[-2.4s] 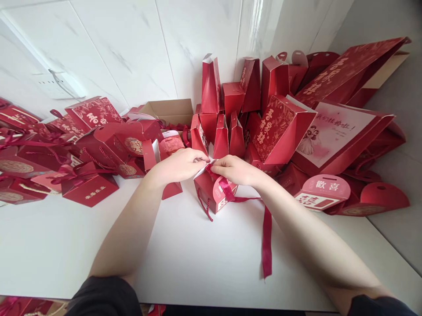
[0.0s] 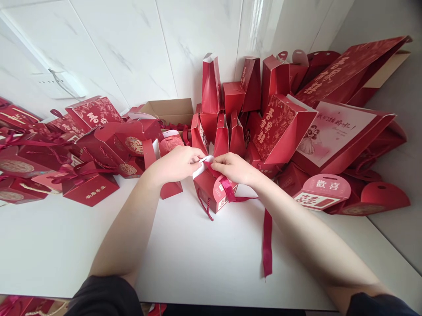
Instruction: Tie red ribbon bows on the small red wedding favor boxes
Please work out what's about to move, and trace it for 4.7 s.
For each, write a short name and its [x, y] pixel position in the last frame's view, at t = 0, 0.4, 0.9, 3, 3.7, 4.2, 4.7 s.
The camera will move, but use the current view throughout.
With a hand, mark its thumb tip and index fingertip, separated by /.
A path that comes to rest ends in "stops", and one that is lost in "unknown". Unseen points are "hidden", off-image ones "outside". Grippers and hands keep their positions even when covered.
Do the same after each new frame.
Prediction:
small red wedding favor box: [214, 189] [214, 189] [215, 188] [226, 193] [223, 189] [225, 191] [226, 192]
red satin ribbon: [251, 199] [250, 199] [245, 198] [252, 159] [227, 194] [207, 185] [213, 171]
left hand: [204, 167]/[209, 168] [203, 164]/[205, 172] [199, 140]/[199, 146] [242, 189]/[248, 178] [231, 156]/[241, 166] [227, 160]/[227, 161] unknown
right hand: [212, 166]/[225, 170] [210, 166]/[222, 172] [212, 162]/[214, 157] [265, 122]/[259, 127] [240, 195]/[234, 204] [237, 180]/[215, 179] [232, 165]/[218, 158]

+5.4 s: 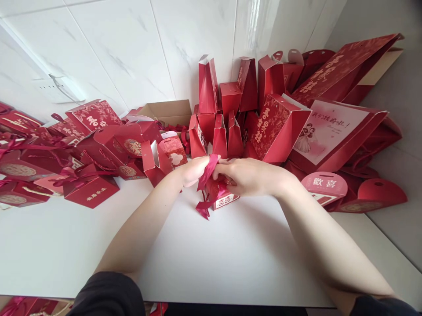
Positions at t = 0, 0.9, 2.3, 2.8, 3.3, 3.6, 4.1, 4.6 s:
small red wedding favor box: [224, 193] hidden [220, 189] [221, 189] [222, 186] [223, 185] stops
red satin ribbon: [208, 176] [208, 172] [219, 183] [223, 178] [226, 174] [223, 159] [247, 134] [246, 128]
right hand: [230, 187]/[221, 186] [219, 166]/[213, 167] [219, 171]/[214, 174] [227, 168]/[223, 173] [228, 165]/[226, 169] [228, 150]/[226, 154] [257, 110]/[258, 121] [243, 124]/[246, 137]

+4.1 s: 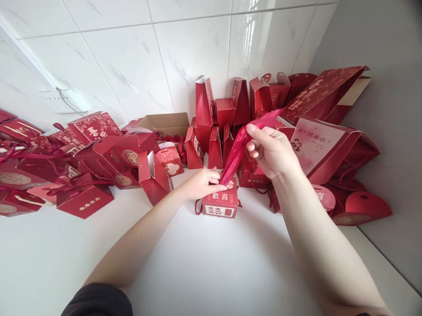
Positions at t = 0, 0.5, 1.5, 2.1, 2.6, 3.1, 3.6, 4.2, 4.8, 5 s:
small red wedding favor box: [220, 199] [220, 198] [220, 198] [233, 199] [237, 203] [228, 192] [226, 205] [223, 207] [223, 212] [222, 211]
red satin ribbon: [239, 149] [234, 145] [227, 120] [242, 126] [243, 134] [234, 132] [229, 136] [230, 144] [221, 188] [220, 184]
left hand: [229, 188]/[233, 184] [230, 177]/[229, 145] [235, 106]/[234, 124] [248, 178]/[245, 169] [247, 196]/[244, 180] [231, 188]/[229, 176] [232, 193]/[226, 186] [227, 194]/[223, 197] stops
right hand: [247, 129]/[249, 137] [232, 142]/[235, 153] [229, 99]/[226, 94] [244, 97]/[244, 104] [243, 92]/[240, 103] [235, 94]/[235, 100] [228, 99]/[224, 104] [231, 106]/[231, 109] [228, 176]/[233, 191] [223, 188]/[225, 192]

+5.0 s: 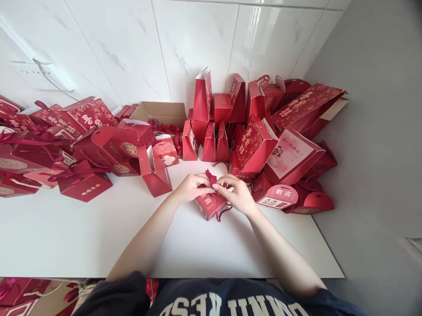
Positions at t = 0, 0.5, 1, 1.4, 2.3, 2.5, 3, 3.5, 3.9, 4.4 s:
red satin ribbon: [212, 181] [215, 184] [216, 184] [214, 185] [216, 184] [215, 185] [218, 185] [219, 185] [213, 182] [212, 179]
right hand: [214, 185]/[215, 188] [216, 185]/[219, 190] [217, 187]/[219, 191] [220, 184]/[217, 188] [217, 184]/[216, 190] [217, 184]/[216, 190] [227, 180]/[226, 187] [228, 185]/[228, 181] [214, 184]/[215, 169] [219, 165]/[217, 158]

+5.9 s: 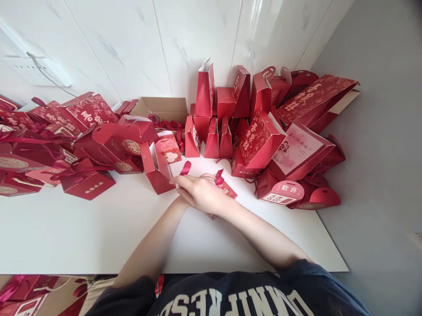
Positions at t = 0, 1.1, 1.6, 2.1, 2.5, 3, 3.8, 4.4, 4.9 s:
small red wedding favor box: [222, 191] [218, 203] stops
red satin ribbon: [201, 176] [216, 188] [213, 189] [216, 192] [217, 194] [215, 190] [218, 197] [225, 188] [217, 193]
left hand: [197, 182]/[200, 187] [220, 191]/[220, 204] [218, 190]/[220, 196] [218, 189]/[222, 195] [218, 190]/[221, 200] [219, 189]/[220, 197] [220, 195]/[220, 198] [221, 194]/[221, 201] [218, 189]/[221, 201]
right hand: [180, 190]/[173, 188] [219, 180]/[225, 184] [224, 211]/[230, 210] [221, 218]/[226, 210] [228, 199]/[226, 197] [228, 213]/[220, 210] [222, 216]/[222, 205] [231, 180]/[225, 178] [225, 191]/[219, 191]

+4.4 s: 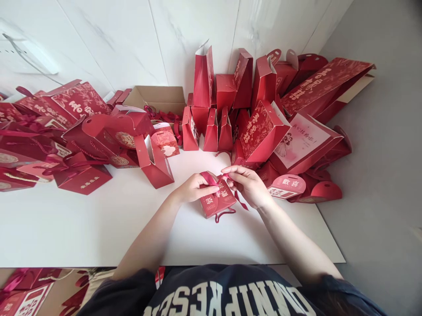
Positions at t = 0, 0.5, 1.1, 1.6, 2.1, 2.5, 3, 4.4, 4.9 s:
small red wedding favor box: [216, 197] [215, 197] [214, 198] [215, 198] [215, 197] [215, 198] [213, 198] [216, 207] [216, 203]
red satin ribbon: [223, 183] [215, 187] [217, 189] [216, 189] [216, 191] [217, 189] [216, 192] [215, 200] [213, 196]
right hand: [230, 174]/[223, 173] [223, 186]/[217, 186] [224, 194]/[224, 190] [225, 191]/[229, 191] [224, 192]/[216, 190] [224, 191]/[221, 191] [224, 204]/[220, 203] [223, 194]/[216, 186] [230, 186]/[225, 186]

